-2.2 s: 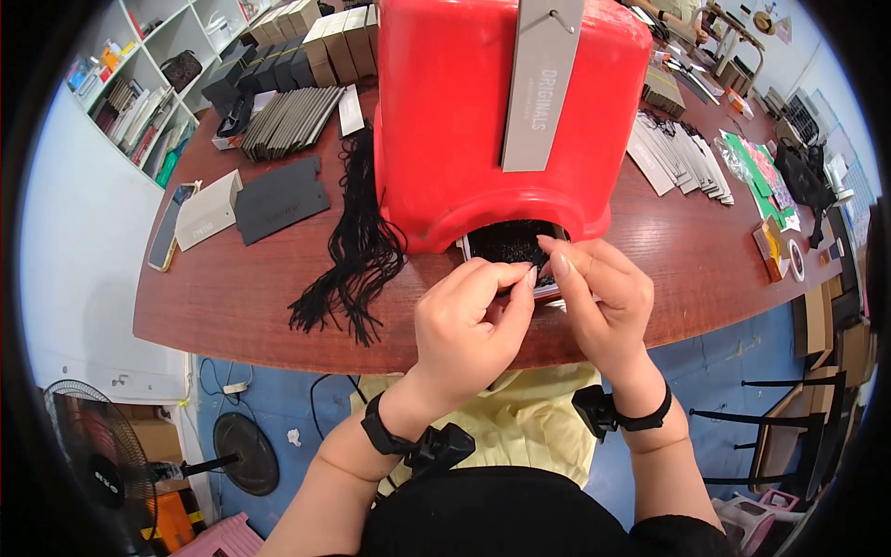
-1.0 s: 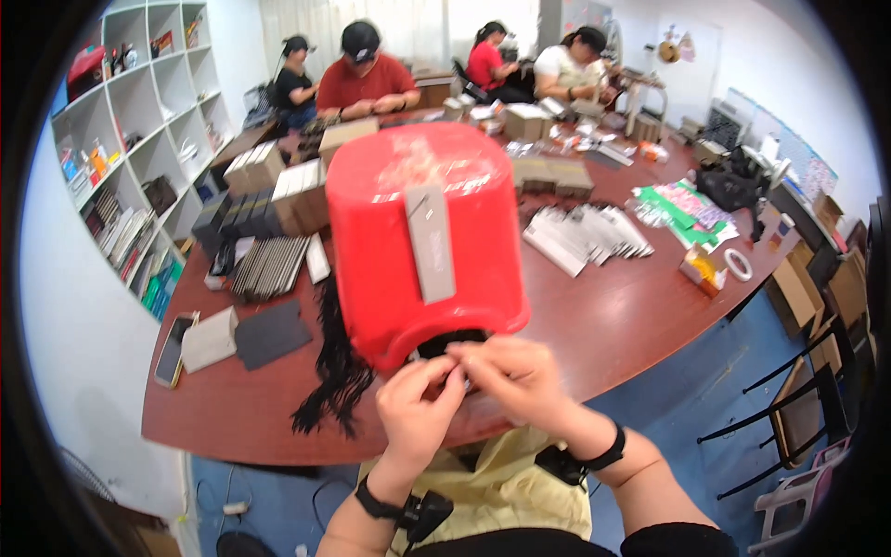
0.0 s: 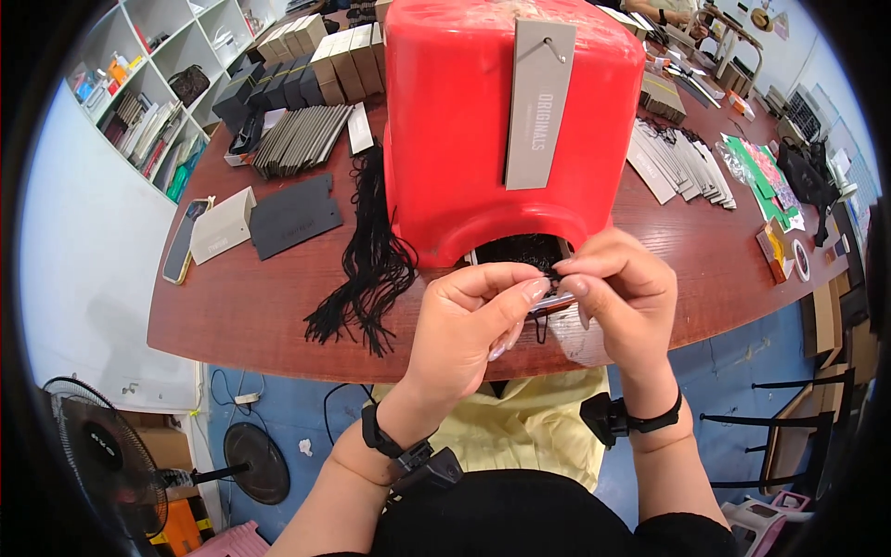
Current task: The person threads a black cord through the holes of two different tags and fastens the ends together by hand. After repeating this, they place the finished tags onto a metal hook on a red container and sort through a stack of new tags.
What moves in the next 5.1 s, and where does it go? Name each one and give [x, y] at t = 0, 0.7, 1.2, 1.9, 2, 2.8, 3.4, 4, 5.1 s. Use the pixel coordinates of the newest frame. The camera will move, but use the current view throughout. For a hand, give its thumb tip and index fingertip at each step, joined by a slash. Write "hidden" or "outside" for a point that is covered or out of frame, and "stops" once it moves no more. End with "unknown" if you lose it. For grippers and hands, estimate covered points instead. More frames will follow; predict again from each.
black cord: [540, 320] [530, 294] [545, 299] [547, 305] [547, 306] [560, 307] [566, 308] [547, 290] [570, 288]
left hand: [528, 288]/[542, 271] [536, 306]/[552, 241] [545, 301]/[548, 278] [543, 311]/[543, 279] [545, 313]/[546, 282] [547, 311]/[550, 280] [547, 303]/[555, 300] [540, 292]/[543, 279] [541, 302]/[548, 280]
right hand: [563, 283]/[564, 264] [569, 273]/[560, 266] [559, 282]/[546, 272] [574, 269]/[558, 265] [573, 270]/[557, 266] [567, 288]/[555, 283] [586, 289]/[560, 266] [550, 284]/[562, 273] [575, 281]/[559, 273]

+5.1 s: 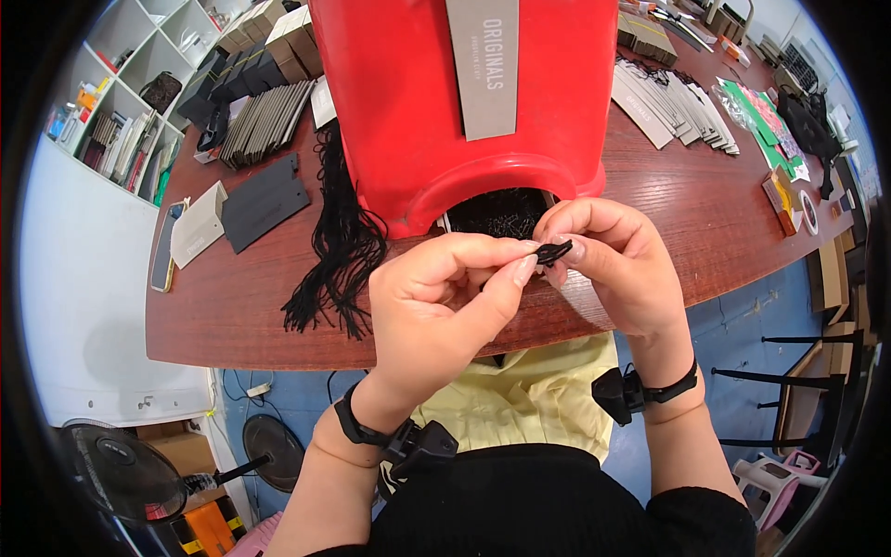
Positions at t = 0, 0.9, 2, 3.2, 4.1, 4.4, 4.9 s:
grey ORIGINALS tag: [484, 53] [484, 53] [484, 53] [509, 66] [497, 67] [486, 69] [511, 135]
black cord: [551, 253] [531, 260] [580, 250] [592, 126] [540, 25] [561, 39] [525, 54]
left hand: [517, 273]/[523, 246] [515, 265]/[518, 237] [480, 302]/[488, 282] [513, 95]/[503, 94] [485, 86]/[474, 47] [475, 114]/[457, 29] [463, 175]/[492, 99]
right hand: [558, 245]/[538, 237] [554, 262]/[543, 250] [648, 230]/[660, 230] [555, 132]/[560, 134] [554, 27]/[545, 32] [575, 3]/[537, 18] outside/[502, 23]

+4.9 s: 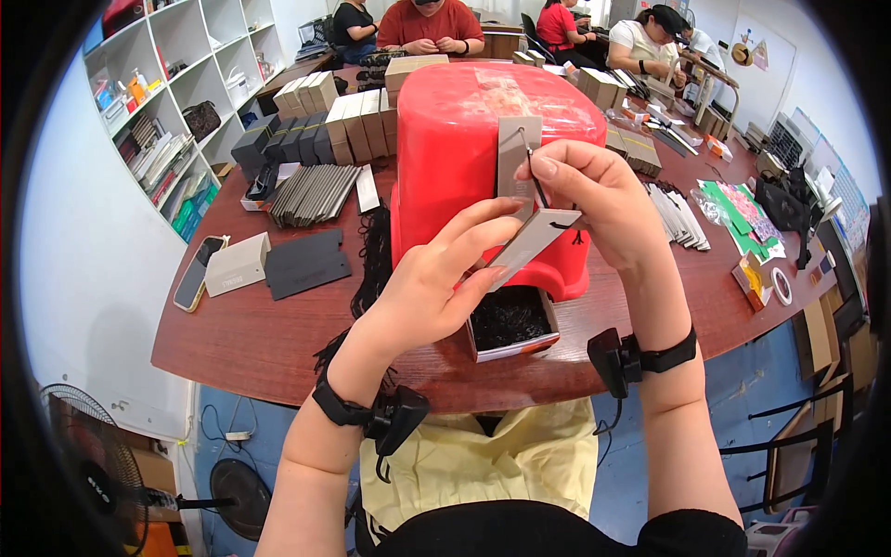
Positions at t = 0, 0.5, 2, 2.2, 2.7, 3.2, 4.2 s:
grey ORIGINALS tag: [528, 246] [531, 293] [552, 326] [614, 297] [621, 224] [633, 222] hidden
black cord: [542, 195] [621, 209] [560, 251] [612, 231] hidden hidden hidden
left hand: [492, 270]/[518, 222] [499, 315]/[522, 257] [543, 350]/[540, 307] [566, 362]/[558, 313] [485, 386]/[490, 357] [389, 327]/[388, 314] [523, 365]/[526, 357]
right hand: [547, 154]/[530, 172] [703, 136]/[697, 159] [597, 324]/[593, 316] [624, 318]/[617, 320] [627, 226]/[634, 224] [629, 207]/[639, 194] [530, 327]/[527, 317]

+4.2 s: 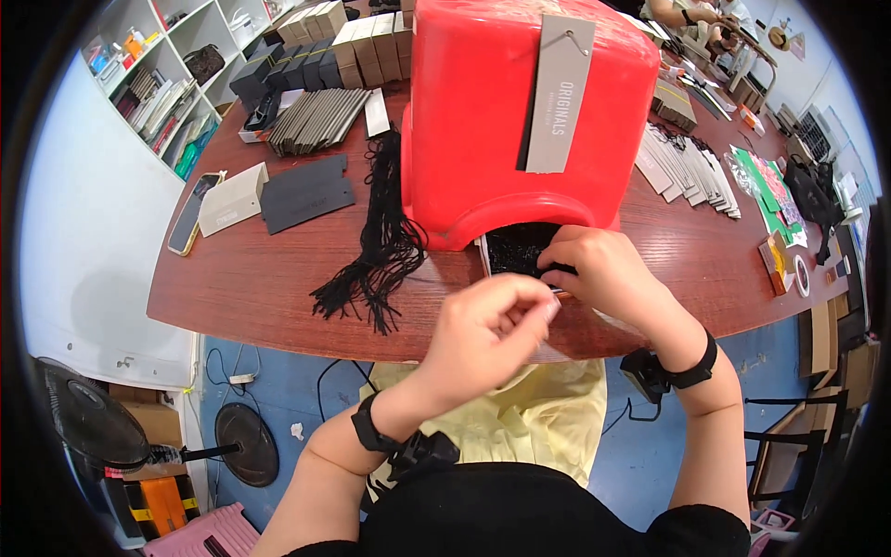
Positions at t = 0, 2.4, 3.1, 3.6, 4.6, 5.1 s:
black cord: hidden hidden [545, 256] [565, 275] [581, 319] [563, 325]
small black safety pin: hidden [553, 250] [546, 248] [562, 280] [559, 323] [557, 312]
left hand: [547, 318]/[551, 309] [543, 265]/[545, 267] [536, 260]/[538, 256] [552, 285]/[552, 276] [553, 330]/[566, 327] [542, 309]/[558, 304]
right hand: [553, 273]/[551, 262] [568, 243]/[563, 237] [560, 263]/[556, 256] [572, 293]/[568, 288] [578, 342]/[578, 386] [552, 368]/[538, 392]

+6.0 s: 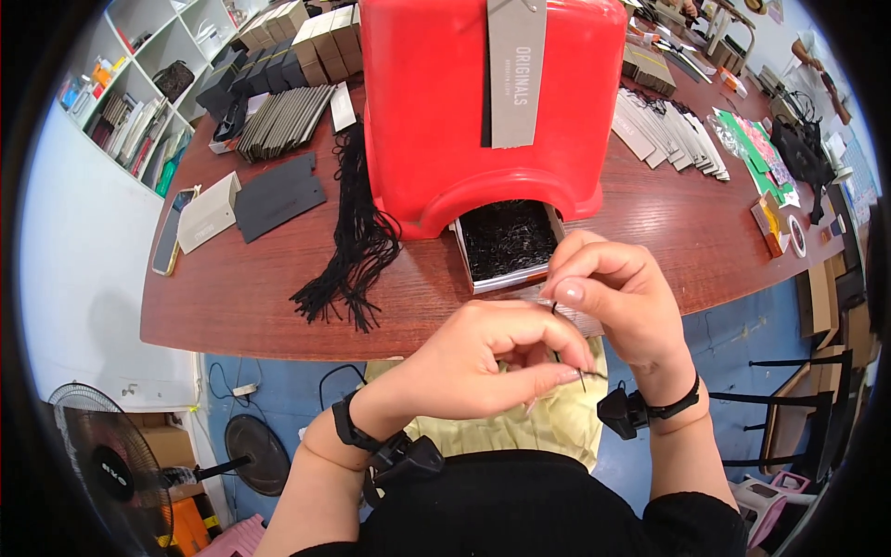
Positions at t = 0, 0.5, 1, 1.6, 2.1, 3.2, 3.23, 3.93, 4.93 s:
black cord: [555, 313] [563, 305] [565, 276] [573, 310] [577, 299] [552, 293] [556, 290] [563, 277] [546, 289]
small black safety pin: [582, 379] [567, 320] hidden hidden hidden hidden hidden hidden hidden
left hand: [558, 371]/[570, 365] [543, 316]/[551, 306] [541, 284]/[546, 276] [566, 299]/[570, 273] [554, 289]/[568, 286] [541, 266]/[553, 257] [541, 267]/[553, 257] [538, 275]/[547, 253] [533, 312]/[549, 266]
right hand: [565, 285]/[546, 286] [573, 300]/[562, 279] [590, 271]/[579, 267] [580, 280]/[578, 275] [579, 259]/[565, 270] [572, 272]/[573, 250] [574, 267]/[574, 244] [566, 278]/[554, 262] [585, 262]/[592, 255]

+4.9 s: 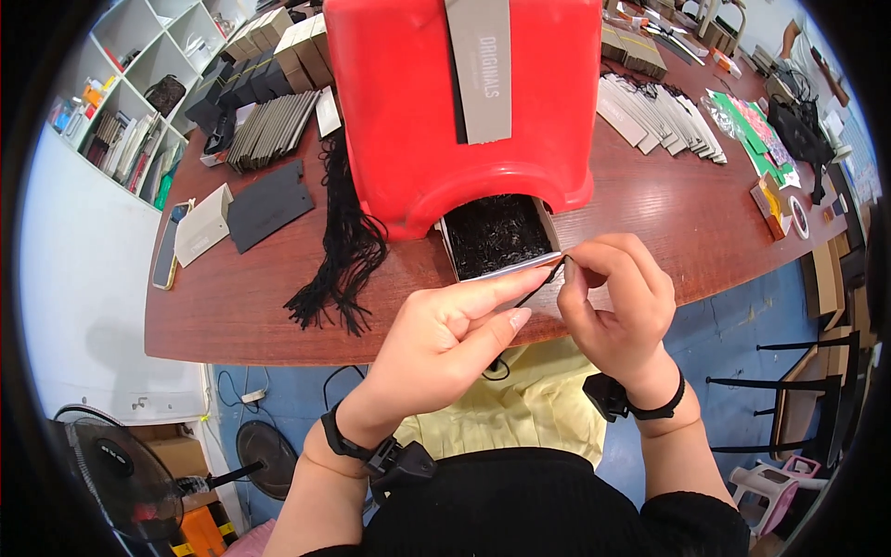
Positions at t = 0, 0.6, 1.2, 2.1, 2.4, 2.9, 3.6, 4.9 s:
grey ORIGINALS tag: [482, 61] [482, 61] [496, 76] [508, 117] [494, 154] [504, 235] [503, 302] [565, 293]
black cord: [536, 290] [565, 199] [590, 97] [557, 81] [517, 82] [632, 128] [617, 174] [575, 204]
left hand: [523, 313]/[539, 266] [530, 285]/[546, 272] [488, 34]/[467, 9] [473, 125]/[484, 75] [461, 171]/[482, 121] [480, 250]/[498, 204] [497, 304]/[511, 268] [562, 302]/[565, 262]
right hand: [576, 260]/[582, 253] [538, 300]/[514, 264] [609, 98]/[580, 127] [567, 52]/[538, 73] [515, 30]/[498, 58] [758, 58]/[756, 95] [707, 95]/[708, 80] [571, 356]/[559, 352]

